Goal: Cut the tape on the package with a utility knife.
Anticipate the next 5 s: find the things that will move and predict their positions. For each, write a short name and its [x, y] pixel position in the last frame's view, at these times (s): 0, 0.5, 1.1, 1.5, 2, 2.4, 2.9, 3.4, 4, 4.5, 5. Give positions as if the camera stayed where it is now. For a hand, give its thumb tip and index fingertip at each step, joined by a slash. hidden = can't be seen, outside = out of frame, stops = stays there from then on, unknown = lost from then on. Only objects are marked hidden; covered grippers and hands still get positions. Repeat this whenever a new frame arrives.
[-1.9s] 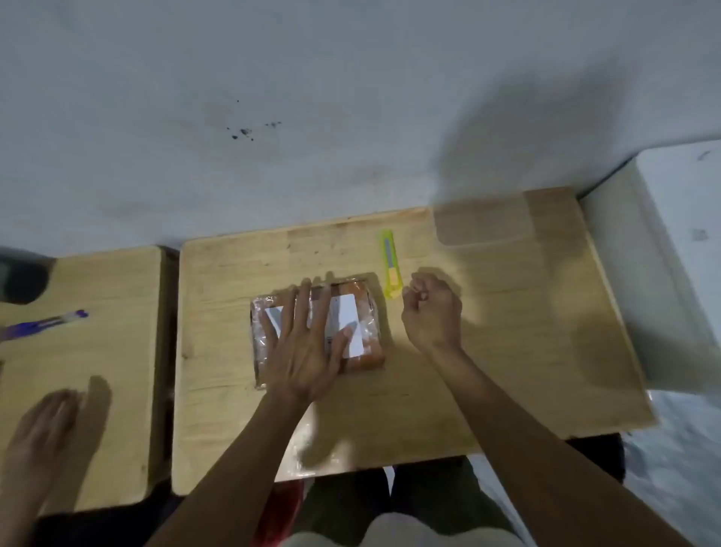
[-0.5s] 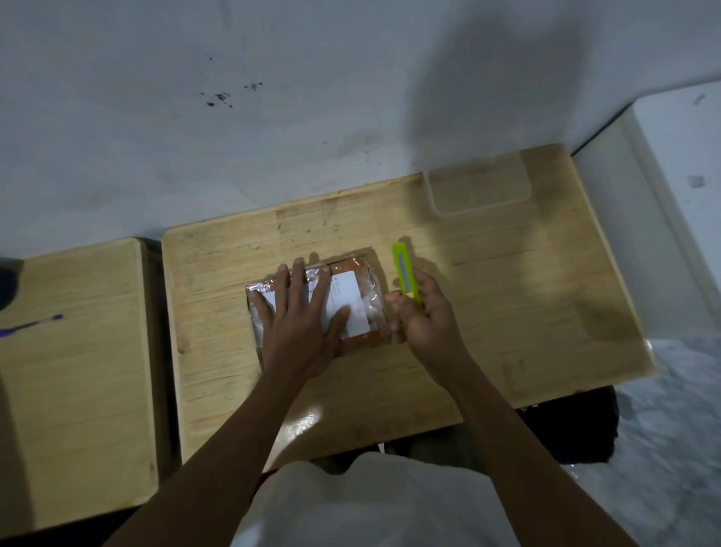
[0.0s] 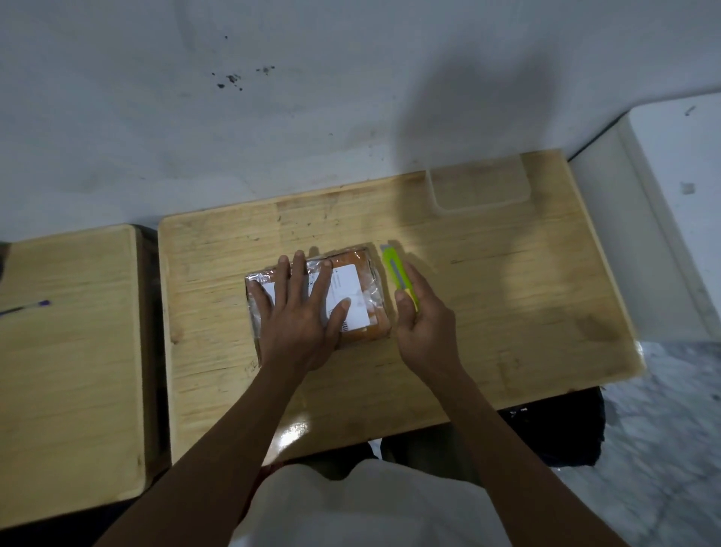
yellow-green utility knife: [401, 280] [381, 279] [379, 280] [379, 280] [381, 273] [373, 274] [371, 280] [377, 291] [387, 315] [393, 330] [402, 354]
left hand: [341, 302]/[320, 264] [341, 302]/[321, 264] [350, 308]/[323, 263] [356, 315]/[324, 263] [360, 320]/[325, 265] [356, 319]/[323, 267] [357, 318]/[322, 267] [358, 318]/[323, 264] [360, 319]/[324, 265] stops
right hand: [403, 292]/[406, 259] [382, 304]/[387, 255] [372, 309]/[384, 254] [374, 310]/[380, 254] [375, 306]/[390, 247] [367, 310]/[379, 252] [363, 311]/[378, 264] [374, 318]/[385, 271] [395, 341]/[395, 296] [402, 357]/[401, 311] [410, 381]/[410, 330]

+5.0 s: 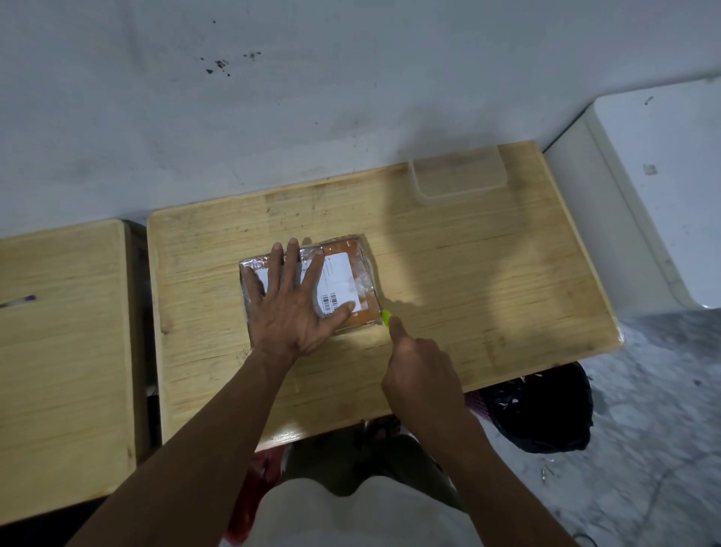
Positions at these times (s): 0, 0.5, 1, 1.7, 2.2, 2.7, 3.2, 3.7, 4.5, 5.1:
yellow-green utility knife: [389, 323] [395, 334] [383, 258] [320, 238] [384, 267] [384, 274] [366, 242] [364, 239] [362, 240] [364, 257]
taped cardboard box with white label: [309, 291] [309, 291] [309, 291] [313, 290] [333, 290] [322, 284] stops
left hand: [351, 300]/[316, 248] [349, 299]/[315, 247] [345, 297]/[311, 249] [338, 296]/[284, 293] [351, 289]/[309, 260] [336, 288]/[302, 249] [334, 279]/[304, 244] stops
right hand: [398, 348]/[396, 302] [400, 347]/[391, 309] [377, 269]/[392, 284] [319, 246]/[313, 237] [377, 273]/[373, 262] [373, 280]/[365, 286] [369, 262]/[372, 217] [364, 262]/[371, 216] [359, 270]/[367, 222] [364, 290]/[370, 241]

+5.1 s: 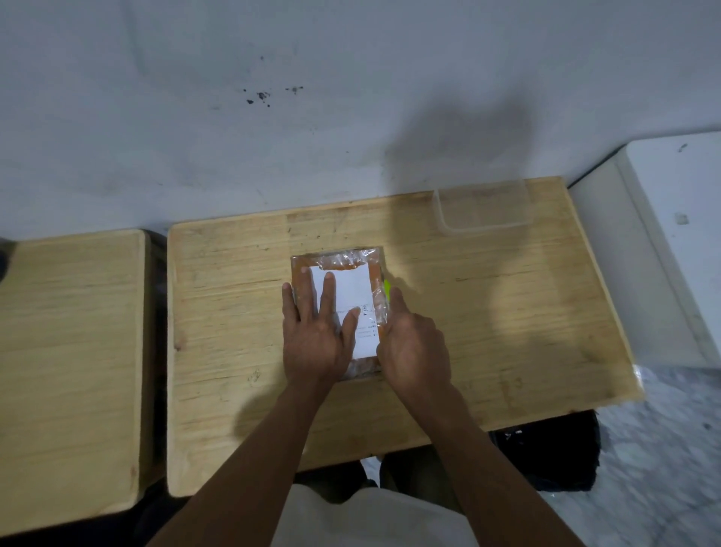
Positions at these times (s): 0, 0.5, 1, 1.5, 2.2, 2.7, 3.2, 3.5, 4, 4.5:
yellow-green utility knife: [389, 294] [392, 300] [398, 298] [392, 298] [394, 326] [399, 340] [404, 386] [412, 400] [421, 305] [355, 257]
left hand: [353, 310]/[325, 274] [354, 309]/[324, 276] [353, 308]/[324, 276] [353, 310]/[323, 276] [354, 309]/[324, 278] [355, 310]/[326, 277] [354, 309]/[328, 277] [352, 310]/[327, 275] [354, 314]/[327, 279] [352, 342]/[307, 319]
right hand: [386, 329]/[396, 279] [399, 331]/[400, 287] [401, 323]/[400, 277] [393, 321]/[394, 275] [393, 353]/[399, 310] [401, 366]/[405, 324] [404, 410]/[410, 365] [413, 424]/[416, 375] [416, 312]/[422, 332] [359, 271]/[353, 251]

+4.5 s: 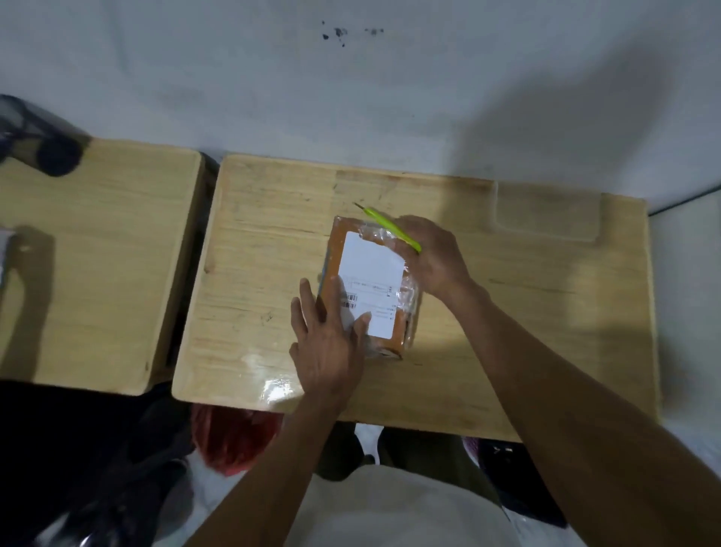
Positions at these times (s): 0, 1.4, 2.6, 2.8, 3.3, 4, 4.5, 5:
yellow-green utility knife: [392, 229] [422, 285] [420, 284] [420, 284] [417, 294] [414, 344] [417, 361] [431, 367]
taped cardboard box with white label: [370, 288] [347, 289] stops
left hand: [365, 311]/[329, 276] [356, 286]/[342, 244] stops
right hand: [392, 244]/[392, 222] [422, 300]/[435, 264] [416, 306]/[429, 260] [420, 302]/[427, 264] [416, 316]/[425, 279] [416, 365]/[419, 329] [424, 383]/[426, 343] [437, 383]/[430, 351]

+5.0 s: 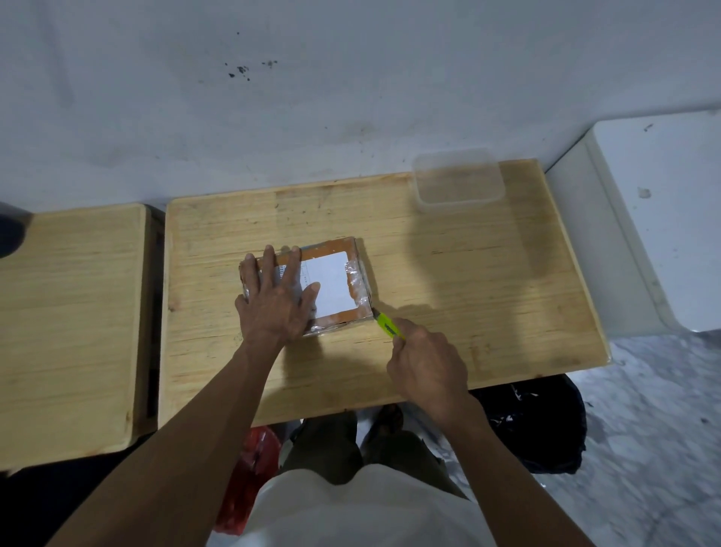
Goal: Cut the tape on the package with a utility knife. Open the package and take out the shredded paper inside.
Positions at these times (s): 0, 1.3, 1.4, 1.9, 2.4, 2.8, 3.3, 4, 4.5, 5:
yellow-green utility knife: [392, 329] [381, 217] [379, 218] [381, 227] stops
left hand: [315, 282]/[292, 248] [309, 288]/[288, 256] [309, 287]/[287, 256] [299, 305]/[269, 273] [298, 305]/[268, 272] [299, 306]/[268, 271] [300, 305]/[269, 271] [300, 307]/[270, 272] [300, 308]/[270, 273] [314, 322]/[269, 272]
right hand: [401, 341]/[389, 318] [386, 228]/[381, 204] [384, 230]/[381, 209] [367, 300]/[362, 290] [366, 304]/[363, 284] [354, 295]/[351, 273] [358, 281]/[352, 279] [354, 278]/[354, 265] [362, 282]/[360, 271] [365, 280]/[365, 267]

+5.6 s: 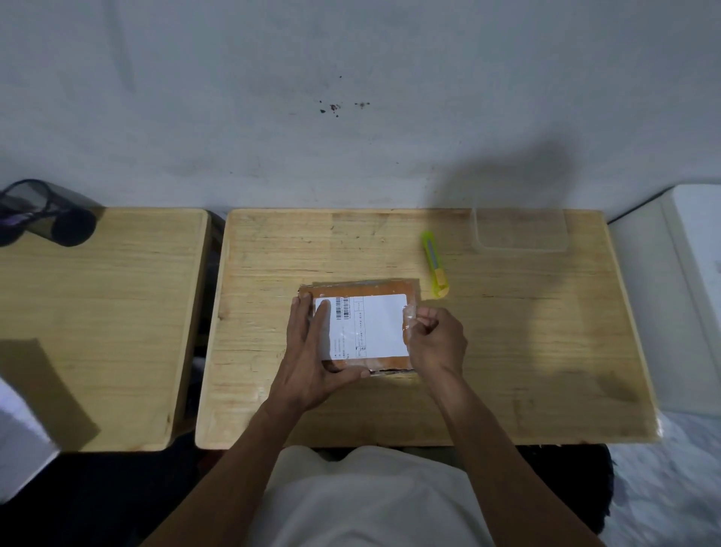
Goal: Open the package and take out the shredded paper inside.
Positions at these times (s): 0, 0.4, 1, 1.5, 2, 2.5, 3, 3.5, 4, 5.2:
taped cardboard box with white label: [362, 327] [363, 327] [364, 327] [363, 328] [365, 325] [365, 307] stops
left hand: [367, 368]/[322, 301] [368, 372]/[323, 300] [361, 360]/[322, 299] [351, 337]/[300, 288] [346, 311]/[289, 276] [354, 277]/[320, 240] [346, 274]/[323, 250] [342, 298]/[324, 257] [362, 328]/[338, 302] [357, 353]/[343, 297]
right hand: [422, 325]/[417, 313] [426, 320]/[426, 305] [423, 321]/[421, 302] [438, 311]/[426, 296] [414, 318]/[435, 284] [390, 281]/[410, 245] [386, 271]/[398, 245] [385, 304]/[400, 272] [371, 319]/[381, 286] [368, 322]/[382, 283]

